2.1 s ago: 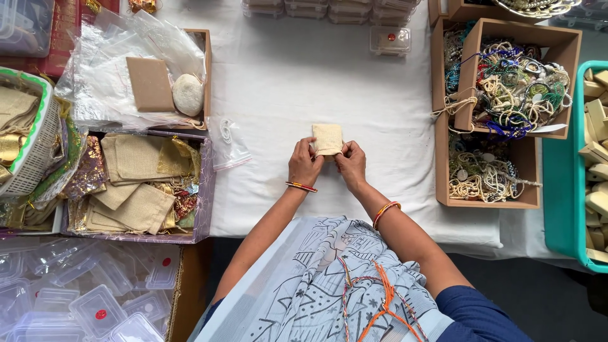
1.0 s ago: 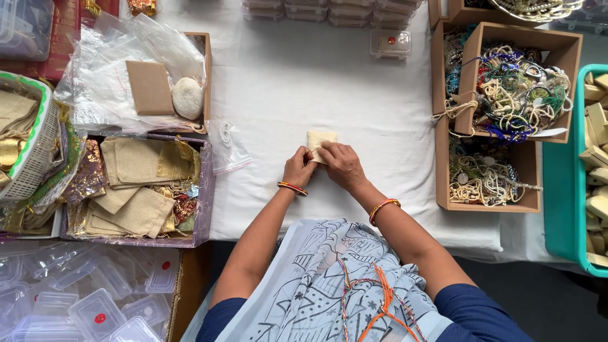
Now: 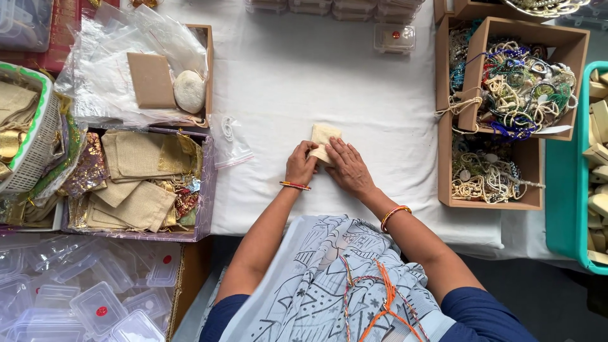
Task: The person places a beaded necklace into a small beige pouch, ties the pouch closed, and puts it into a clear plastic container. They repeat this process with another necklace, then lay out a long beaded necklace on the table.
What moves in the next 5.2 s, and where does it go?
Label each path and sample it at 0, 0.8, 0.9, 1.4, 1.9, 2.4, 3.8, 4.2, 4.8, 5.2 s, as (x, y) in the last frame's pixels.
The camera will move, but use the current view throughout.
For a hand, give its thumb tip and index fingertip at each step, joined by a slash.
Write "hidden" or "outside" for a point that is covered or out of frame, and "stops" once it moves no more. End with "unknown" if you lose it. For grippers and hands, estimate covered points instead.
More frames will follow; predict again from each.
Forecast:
small beige cloth pouch: (324, 141) (333, 160) (334, 158) (338, 160) (331, 148) (329, 139) (328, 143) (328, 142) (328, 141) (328, 147)
left hand: (316, 155)/(316, 145) (332, 153)/(333, 151) (330, 150)/(331, 148) (331, 151)/(334, 144) (330, 144)/(329, 138) (313, 143)/(318, 144) (306, 153)/(298, 132) (315, 145)/(310, 144) (326, 171)/(325, 156) (329, 162)/(324, 156)
right hand: (327, 169)/(326, 145) (339, 153)/(339, 149) (341, 150)/(341, 147) (346, 145)/(346, 150) (331, 157)/(334, 145) (348, 139)/(336, 128) (324, 162)/(322, 161) (326, 157)/(324, 148) (332, 163)/(332, 150) (328, 173)/(330, 157)

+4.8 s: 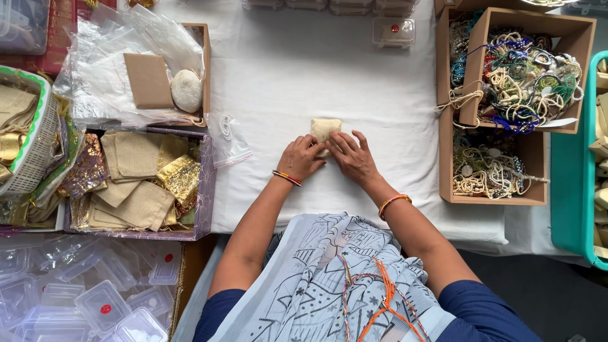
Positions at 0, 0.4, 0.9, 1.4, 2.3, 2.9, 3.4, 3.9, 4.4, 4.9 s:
small beige cloth pouch: (325, 133) (325, 139) (327, 143) (328, 147) (333, 156) (336, 150) (329, 150) (319, 146) (310, 137) (304, 140)
left hand: (324, 163)/(322, 148) (326, 154)/(321, 148) (323, 146)/(317, 146) (323, 153)/(322, 141) (329, 158)/(326, 150) (329, 155)/(329, 145) (324, 152)/(324, 145) (316, 146)/(311, 127) (302, 139)/(310, 126) (301, 149)/(305, 122)
right hand: (330, 156)/(328, 142) (325, 165)/(327, 149) (326, 152)/(330, 148) (325, 157)/(336, 146) (333, 163)/(330, 152) (339, 156)/(335, 145) (332, 149)/(333, 146) (319, 135)/(317, 138) (310, 137)/(306, 134) (306, 131)/(304, 118)

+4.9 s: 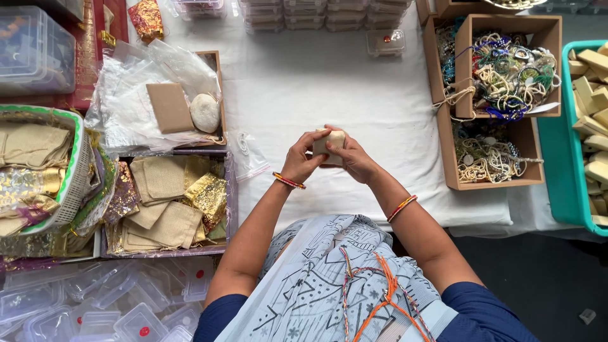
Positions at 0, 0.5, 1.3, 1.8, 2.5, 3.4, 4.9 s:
small beige cloth pouch: (330, 147) (353, 148) (350, 150) (323, 130) (377, 111) (319, 149) hidden
clear plastic container with red sticker: hidden hidden (87, 284) (280, 142) (337, 139) (323, 141) (321, 148)
left hand: (327, 156)/(329, 130) (148, 231)/(133, 237) (115, 285)/(84, 289) (289, 151)/(261, 118) (329, 157)/(317, 128) (317, 156)/(309, 141) (315, 170)/(311, 150)
right hand: (332, 139)/(327, 127) (354, 142)/(349, 139) (350, 144)/(346, 142) (323, 144)/(316, 138) (365, 121)/(362, 119) (315, 144)/(321, 143) (333, 169)/(331, 153)

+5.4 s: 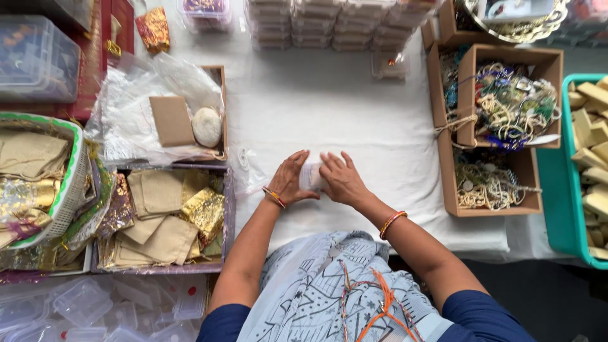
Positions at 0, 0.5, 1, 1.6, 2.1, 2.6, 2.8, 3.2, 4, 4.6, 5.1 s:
clear plastic container with red sticker: (313, 177) outside outside outside hidden hidden hidden hidden hidden hidden hidden
long tan and black beaded necklace: hidden hidden hidden hidden hidden hidden hidden (552, 141) (352, 142) (339, 143) (342, 149)
left hand: (319, 197)/(307, 151) (299, 154)/(292, 157) (293, 151)/(290, 152) (296, 145)/(293, 147) (302, 168)/(299, 167) (315, 173)/(311, 165) (313, 178)/(310, 168) (320, 178)/(316, 167) (286, 173)/(286, 167) (305, 161)/(295, 141) (300, 157)/(293, 157)
right hand: (325, 189)/(325, 170) outside outside (332, 61)/(333, 38) (507, 148)/(508, 146) (477, 149)/(503, 138) (494, 152)/(498, 151) (582, 130)/(582, 127) (392, 166)/(399, 152) (376, 156)/(383, 148) (333, 164)/(337, 141)

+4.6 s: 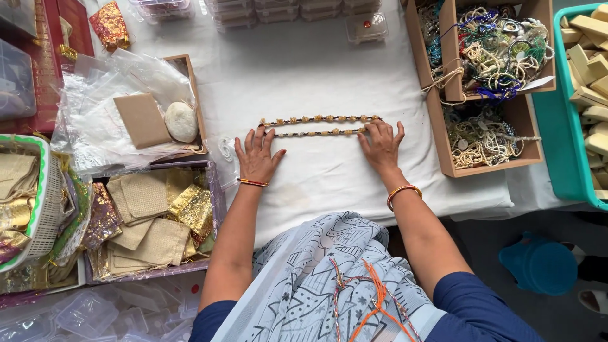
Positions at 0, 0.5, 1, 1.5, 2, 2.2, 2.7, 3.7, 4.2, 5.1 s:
long tan and black beaded necklace: (318, 125) (322, 131) (325, 129) (327, 131) (327, 131) (327, 131) (323, 133) (307, 125) (306, 120) (312, 124)
left hand: (285, 150)/(271, 131) (279, 147)/(271, 147) (282, 148)/(281, 131) (287, 145)/(279, 125) (285, 144)/(278, 126) (286, 143)/(280, 126) (279, 146)/(271, 129) (279, 146)/(266, 120) (281, 149)/(275, 123) (282, 147)/(274, 128)
right hand: (358, 135)/(364, 124) (313, 150)/(315, 125) (297, 155)/(299, 137) (292, 227)/(275, 217) (375, 251)/(376, 244) (407, 266)/(402, 253) (334, 158)/(338, 145) (314, 141)/(309, 119) (289, 136)/(292, 120) (311, 127)/(315, 114)

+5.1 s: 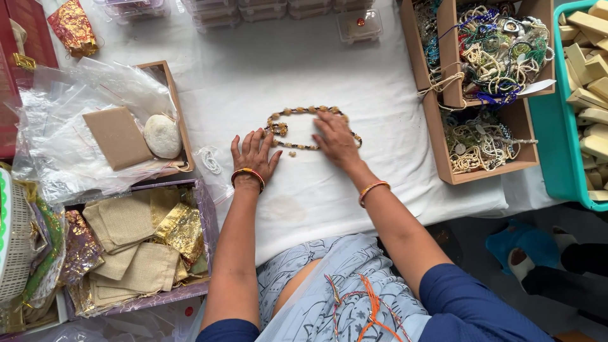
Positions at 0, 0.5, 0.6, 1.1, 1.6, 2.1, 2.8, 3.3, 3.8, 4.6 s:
long tan and black beaded necklace: (312, 128) (328, 122) (327, 124) (334, 127) (316, 129) (314, 142) (320, 147) (320, 114) (313, 114) (312, 119)
left hand: (281, 154)/(271, 134) (279, 154)/(268, 133) (278, 152)/(266, 132) (277, 155)/(272, 132) (271, 149)/(259, 134) (271, 149)/(261, 145) (264, 130)/(261, 120) (299, 132)/(289, 106) (316, 128)/(309, 109) (291, 139)/(279, 112)
right hand: (312, 133)/(315, 118) (291, 152)/(291, 127) (299, 158)/(298, 134) (282, 153)/(286, 128) (369, 128)/(371, 125) (351, 143)/(359, 145) (379, 141)/(379, 131) (303, 140)/(303, 109) (334, 127)/(327, 115) (329, 139)/(330, 112)

